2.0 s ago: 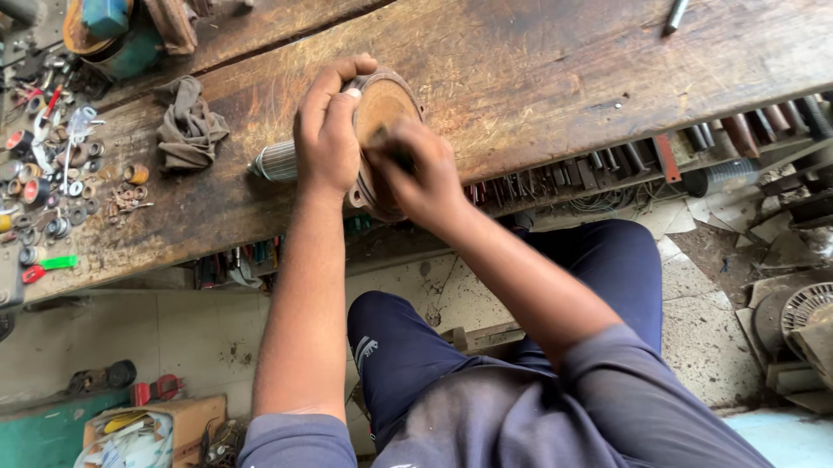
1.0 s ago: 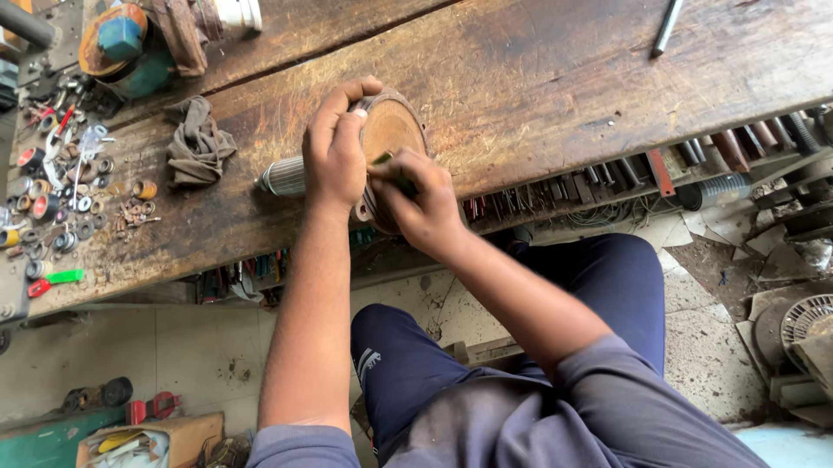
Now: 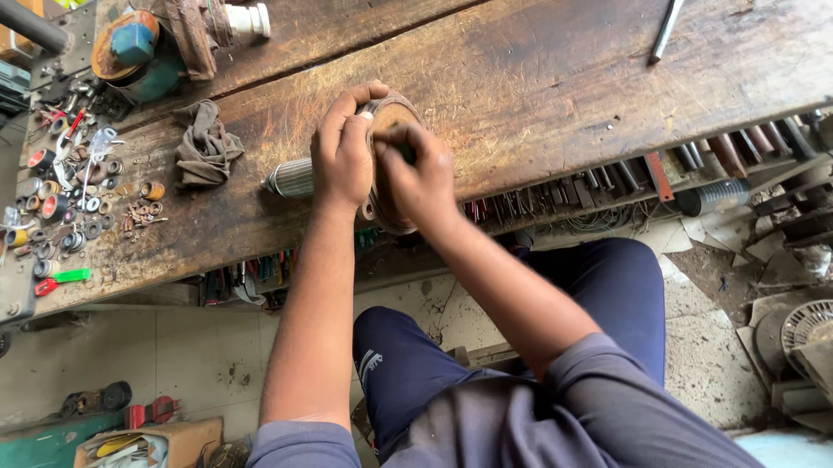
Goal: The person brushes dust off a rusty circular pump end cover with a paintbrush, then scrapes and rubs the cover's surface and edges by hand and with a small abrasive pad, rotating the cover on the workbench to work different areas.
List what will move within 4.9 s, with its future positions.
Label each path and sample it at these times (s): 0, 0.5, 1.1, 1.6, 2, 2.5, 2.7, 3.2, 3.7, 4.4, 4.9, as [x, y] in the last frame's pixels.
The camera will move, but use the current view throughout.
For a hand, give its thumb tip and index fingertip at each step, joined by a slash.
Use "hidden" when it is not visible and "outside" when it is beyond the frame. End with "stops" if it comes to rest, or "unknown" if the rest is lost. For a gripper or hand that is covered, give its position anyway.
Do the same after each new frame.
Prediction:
rusty pump end cover with rotor: [381, 135] [387, 156] [385, 158] [387, 162] [385, 159] [383, 156] [384, 149] [372, 149] [371, 142] [378, 163] [375, 165]
small dark abrasive pad: [401, 149] [412, 186] [448, 214] [454, 203] [508, 212] [504, 223] [509, 227] [512, 230] [533, 222] [502, 221] [396, 134]
left hand: [360, 116]/[380, 96] [361, 110]/[381, 89] [364, 105]/[360, 84] [380, 160]/[347, 103] [357, 147]/[335, 136] [373, 175]/[339, 145] [369, 154]/[338, 118] [353, 123]/[337, 75] [351, 115]/[345, 72] [379, 116]/[373, 88] [362, 95]/[358, 77]
right hand: [388, 163]/[389, 152] [385, 187]/[386, 180] [435, 212]/[433, 206] [438, 200]/[436, 193] [492, 211]/[490, 204] [490, 222]/[487, 215] [494, 227]/[491, 220] [497, 229]/[493, 221] [518, 221]/[515, 211] [482, 221]/[480, 212] [376, 130]/[376, 123]

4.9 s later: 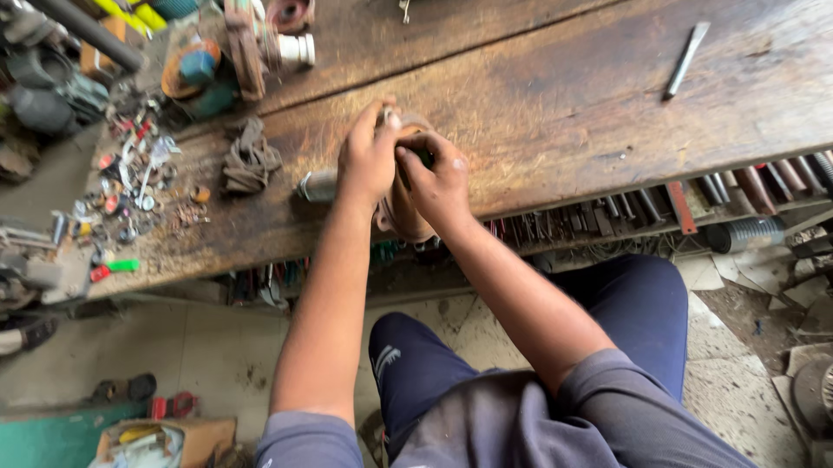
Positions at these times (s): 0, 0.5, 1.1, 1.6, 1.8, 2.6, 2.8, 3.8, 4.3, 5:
rusty pump end cover with rotor: [398, 182] [401, 156] [399, 154] [392, 166] [391, 160] [396, 161] [401, 163] [402, 182] [407, 178] [407, 170]
small dark abrasive pad: [419, 155] [416, 174] [409, 184] [409, 155] [412, 165] [415, 178] [414, 194] [419, 137] [425, 139] [421, 214]
left hand: [390, 118]/[388, 102] [388, 116]/[396, 99] [388, 103]/[393, 86] [386, 102]/[395, 82] [387, 101]/[397, 82] [387, 106]/[394, 93] [385, 108]/[393, 90] [385, 114]/[392, 96] stops
right hand: [401, 150]/[401, 143] [398, 174]/[400, 166] [402, 172]/[398, 163] [404, 167]/[404, 161] [403, 174]/[401, 165] [402, 179]/[401, 172] [401, 181]/[401, 171] [405, 154]/[406, 140] [413, 155]/[411, 143] [406, 195]/[403, 190]

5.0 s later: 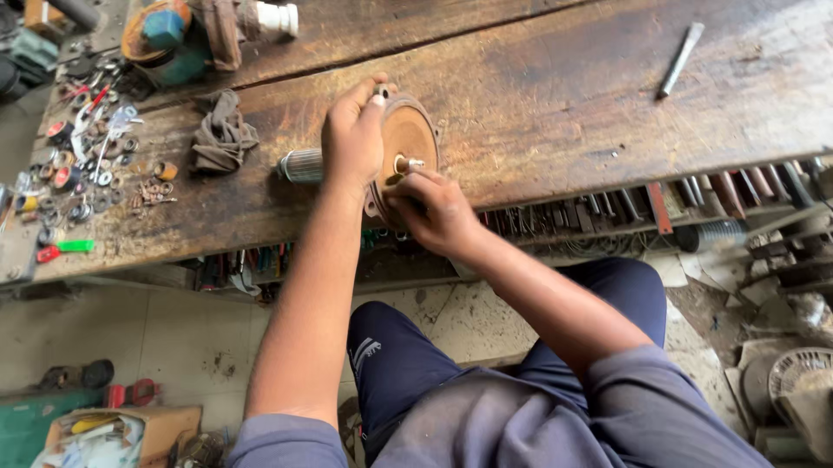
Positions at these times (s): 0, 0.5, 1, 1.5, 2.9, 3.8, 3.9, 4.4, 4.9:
rusty pump end cover with rotor: [394, 156] [393, 155] [394, 145] [398, 135] [389, 159] stops
small dark abrasive pad: [409, 203] [412, 194] [412, 168] [410, 168] [518, 259] [388, 206] [389, 208] [387, 210] [389, 200]
left hand: [377, 96]/[384, 77] [379, 88]/[387, 72] [378, 93]/[384, 74] [383, 90]/[385, 72] [368, 161]/[354, 145] [356, 152]/[359, 123] stops
right hand: [394, 183]/[391, 177] [394, 178]/[394, 172] [399, 170]/[401, 164] [400, 179]/[400, 172] [504, 260]/[503, 251] [377, 201]/[373, 191] [381, 213]/[376, 205] [385, 212]/[380, 206] [387, 209]/[385, 204]

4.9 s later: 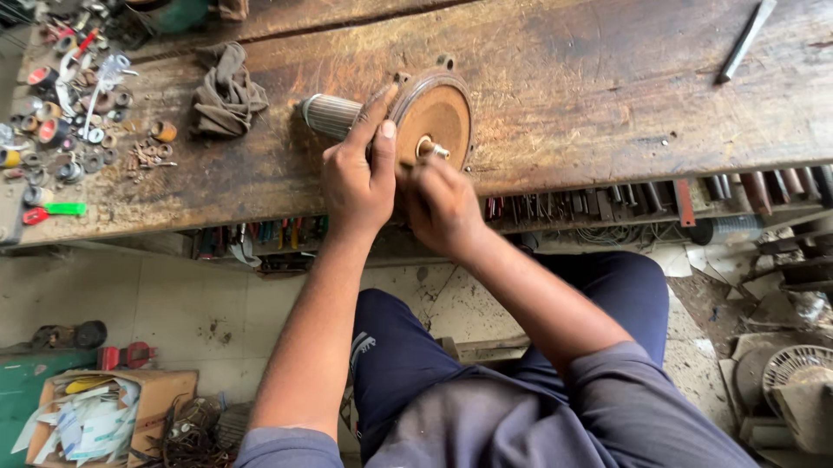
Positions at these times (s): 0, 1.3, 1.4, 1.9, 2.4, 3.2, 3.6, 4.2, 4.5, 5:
small dark abrasive pad: [414, 179] [421, 173] [418, 194] [427, 144] [426, 148] [455, 199] [415, 196] [415, 203] [415, 201] [422, 201]
left hand: [387, 123]/[390, 89] [389, 122]/[390, 89] [388, 124]/[389, 92] [390, 119]/[391, 84] [389, 119]/[389, 86] [397, 109]/[387, 80] [430, 86]/[449, 45] [426, 92]/[428, 44] [432, 86]/[435, 37] [439, 85]/[440, 36]
right hand: [411, 189]/[410, 183] [415, 179]/[411, 171] [411, 185]/[408, 179] [413, 163]/[419, 160] [410, 157]/[410, 153] [448, 205]/[449, 198] [405, 205]/[405, 193] [417, 209]/[408, 199] [422, 205]/[405, 195] [424, 204]/[420, 200]

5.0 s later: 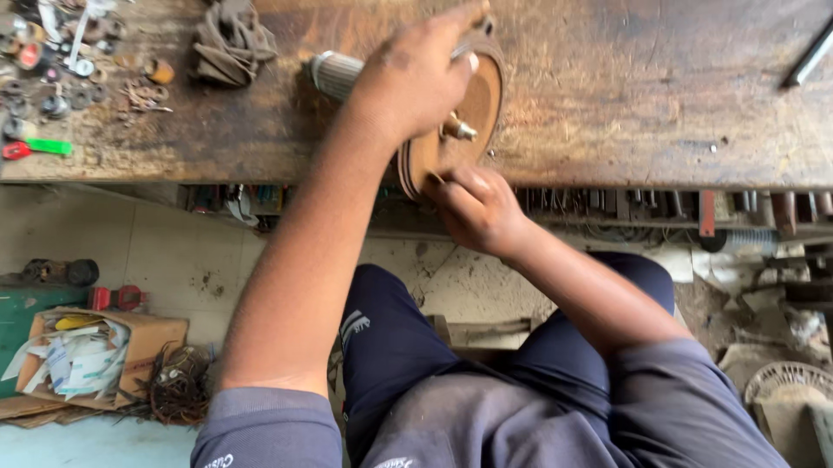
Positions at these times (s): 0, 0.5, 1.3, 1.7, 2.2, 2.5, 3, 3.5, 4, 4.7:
rusty pump end cover with rotor: [442, 129] [444, 123] [458, 113] [460, 113] [460, 113] [464, 110] [455, 113] stops
small dark abrasive pad: [436, 182] [432, 167] [448, 143] [453, 171] [456, 171] [455, 170] [504, 164] [470, 166] [476, 170] [482, 165]
left hand: [471, 53]/outside [473, 48]/outside [471, 38]/outside [471, 40]/outside [491, 20]/outside [476, 35]/outside [465, 47]/outside [470, 44]/outside stops
right hand: [438, 185]/[434, 182] [442, 175]/[434, 167] [439, 151]/[443, 158] [450, 155]/[452, 169] [445, 141]/[448, 144] [448, 145]/[449, 148] [494, 172]/[491, 168] [453, 164]/[454, 156] [456, 167]/[452, 162] [460, 169]/[454, 158]

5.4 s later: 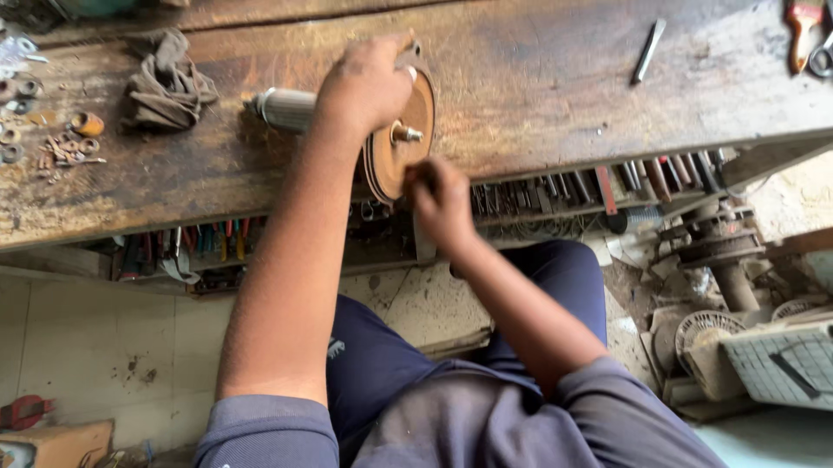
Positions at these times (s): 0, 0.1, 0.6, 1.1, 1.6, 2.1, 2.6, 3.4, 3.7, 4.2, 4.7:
small dark abrasive pad: [419, 178] [412, 184] [429, 177] [430, 181] [411, 173] [412, 171] [412, 169] [421, 164] [411, 167] [406, 179] [403, 185]
left hand: [394, 76]/[397, 41] [403, 68]/[406, 28] stops
right hand: [410, 182]/[405, 175] [410, 182]/[405, 177] [411, 177]/[408, 176] [415, 184]/[410, 179] [406, 167]/[403, 162] [406, 166]/[398, 162] [407, 154]/[400, 150] [409, 166]/[402, 165] [406, 167]/[400, 160] [404, 172]/[401, 166] [404, 177]/[399, 175]

